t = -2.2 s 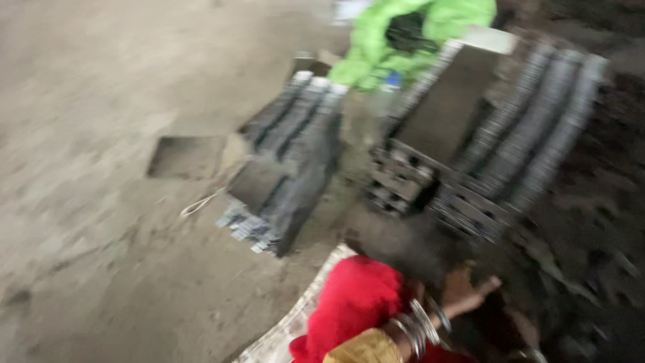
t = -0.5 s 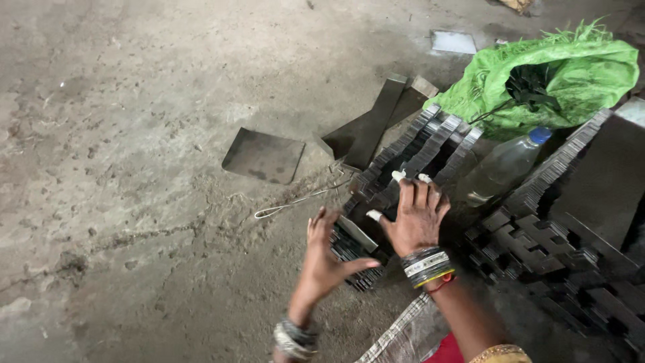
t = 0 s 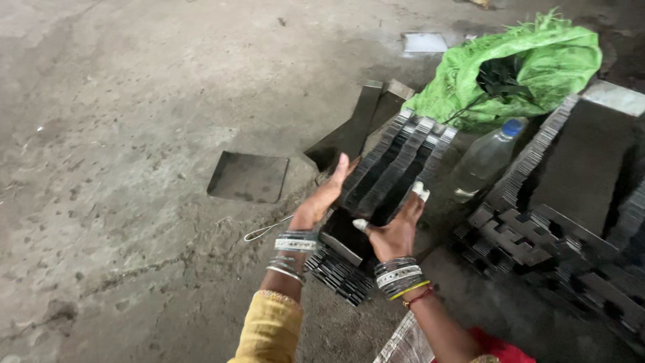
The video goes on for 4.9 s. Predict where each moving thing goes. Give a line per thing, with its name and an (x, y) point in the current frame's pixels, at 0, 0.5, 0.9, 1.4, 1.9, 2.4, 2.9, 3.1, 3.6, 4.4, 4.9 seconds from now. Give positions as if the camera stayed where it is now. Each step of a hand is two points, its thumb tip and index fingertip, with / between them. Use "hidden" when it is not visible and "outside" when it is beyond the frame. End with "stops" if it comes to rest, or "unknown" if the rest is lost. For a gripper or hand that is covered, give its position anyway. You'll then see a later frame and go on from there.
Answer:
bundle of E-shaped metal plates: hidden hidden hidden outside outside outside (594, 358) (594, 356) (598, 358) (595, 354) (592, 347)
left hand: (342, 155)/(362, 158) (302, 146)/(305, 145) (562, 266)/(584, 285) outside (626, 343)/(597, 342) (638, 347)/(606, 346) (618, 334)/(600, 339) (615, 330)/(599, 336) (611, 325)/(602, 335) (612, 326)/(603, 343) (610, 327)/(593, 330)
right hand: (356, 224)/(407, 184) (404, 267)/(432, 223) outside outside outside outside outside outside outside outside outside

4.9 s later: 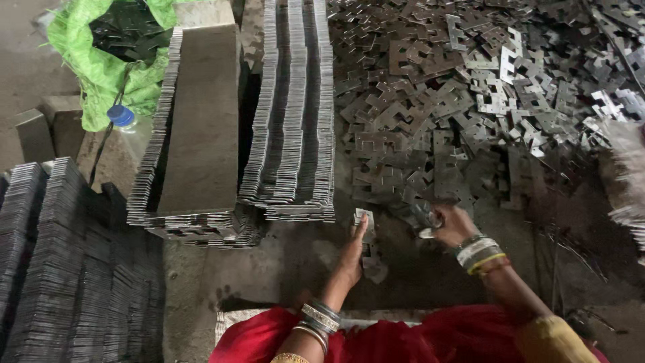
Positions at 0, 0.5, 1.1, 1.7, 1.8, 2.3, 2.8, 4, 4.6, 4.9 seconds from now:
left hand: (363, 220)/(366, 219) (366, 222)/(371, 230) (364, 222)/(359, 224) (358, 218)/(356, 223) (357, 217)/(361, 221) (347, 215)/(349, 216) (347, 214)/(366, 221) (339, 218)/(342, 221) stops
right hand: (431, 235)/(432, 222) (372, 182)/(390, 154) (400, 225)/(393, 200) (418, 235)/(410, 218) (422, 239)/(413, 222) (412, 238)/(407, 219) (401, 231)/(409, 218) (396, 200)/(398, 174) (386, 203)/(381, 179) (401, 222)/(394, 196)

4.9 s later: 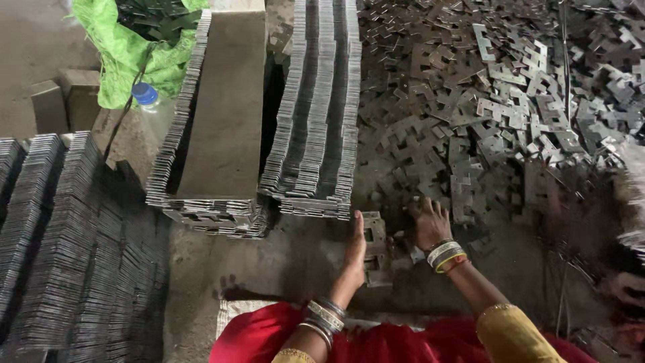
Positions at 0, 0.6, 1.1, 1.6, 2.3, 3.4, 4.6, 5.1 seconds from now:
bundle of E-shaped metal plates: (375, 248) (378, 240) (373, 235) (380, 246) stops
left hand: (357, 215)/(357, 217) (360, 222)/(366, 214) (353, 215)/(357, 212) (366, 214)/(384, 222) (356, 214)/(371, 217) (377, 229)/(380, 227) (363, 218)/(378, 221) (367, 218)/(379, 223)
right hand: (417, 227)/(412, 200) (422, 214)/(437, 205) (425, 215)/(436, 205) (418, 244)/(425, 231) (407, 228)/(404, 208) (416, 226)/(418, 217) (429, 227)/(424, 206) (417, 212)/(415, 197)

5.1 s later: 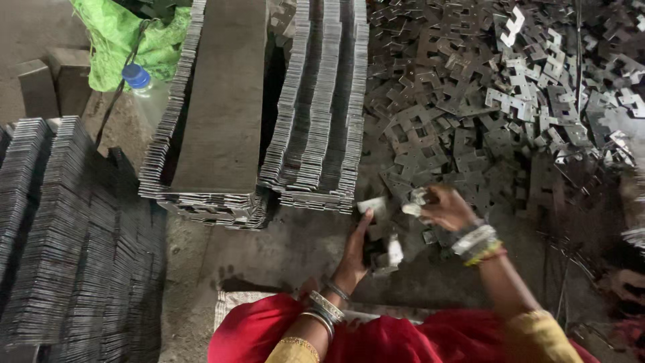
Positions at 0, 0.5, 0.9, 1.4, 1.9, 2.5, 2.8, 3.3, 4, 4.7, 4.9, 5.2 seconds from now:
left hand: (370, 214)/(382, 218) (354, 210)/(370, 210) (361, 211)/(383, 216) (364, 213)/(390, 224) (372, 216)/(391, 223) (363, 213)/(386, 216) (355, 209)/(383, 213) (352, 211)/(369, 207) (365, 209)/(396, 221) (367, 211)/(397, 220) stops
right hand: (420, 208)/(418, 193) (412, 216)/(416, 199) (437, 222)/(450, 203) (452, 218)/(455, 212) (431, 212)/(442, 201) (433, 195)/(443, 186) (438, 201)/(441, 206) (461, 225)/(454, 210) (443, 263)/(433, 241) (456, 234)/(463, 231) (432, 244)/(445, 232) (447, 246)/(452, 232)

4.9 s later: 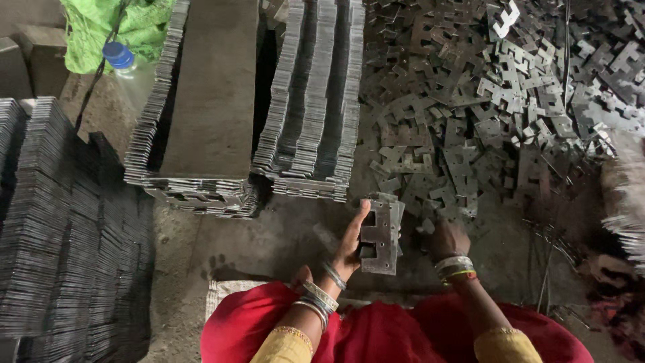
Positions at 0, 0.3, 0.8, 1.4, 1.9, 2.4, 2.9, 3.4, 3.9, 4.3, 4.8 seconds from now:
bundle of E-shaped metal plates: (381, 235) (384, 231) (382, 230) (386, 230) (385, 227) (385, 265) (382, 269) (387, 271) (366, 266) (369, 258) (370, 262)
left hand: (363, 202)/(393, 212) (367, 202)/(392, 212) (368, 203)/(392, 211) (379, 215)/(389, 214) (380, 225)/(390, 219) (378, 282)/(373, 253) (364, 286)/(369, 239) (362, 273)/(371, 245) (339, 223)/(338, 226) (331, 223)/(351, 223) (329, 224)/(343, 232)
right hand: (425, 235)/(438, 224) (440, 237)/(446, 223) (465, 231)/(466, 213) (463, 206)/(459, 204) (413, 233)/(411, 214) (385, 270)/(390, 249) (379, 275)/(395, 251) (398, 286)/(408, 251) (376, 284)/(398, 247) (374, 290)/(403, 246) (387, 274)/(402, 245)

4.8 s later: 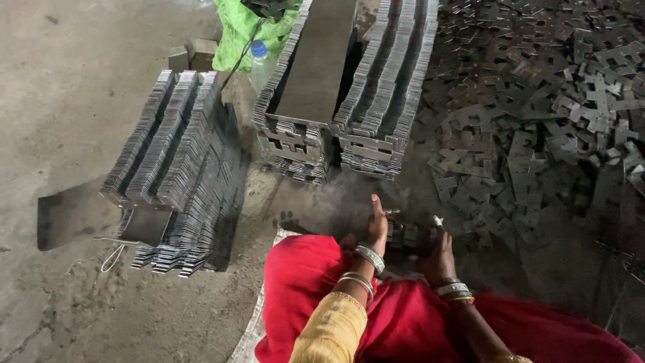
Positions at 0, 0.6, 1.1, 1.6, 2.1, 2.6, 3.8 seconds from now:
bundle of E-shaped metal plates: (406, 237) (403, 231) (402, 224) (407, 224) (413, 226) (411, 225) (416, 229)
left hand: (373, 197)/(386, 213) (391, 217)/(381, 216) (387, 224)/(378, 220) (389, 230)/(384, 218) (406, 232)/(401, 229) (397, 225)/(394, 225) (408, 225)/(396, 208)
right hand: (421, 249)/(436, 223) (423, 239)/(422, 225) (417, 245)/(431, 217) (420, 244)/(434, 211) (422, 243)/(433, 212) (419, 244)/(435, 215) (424, 237)/(439, 222)

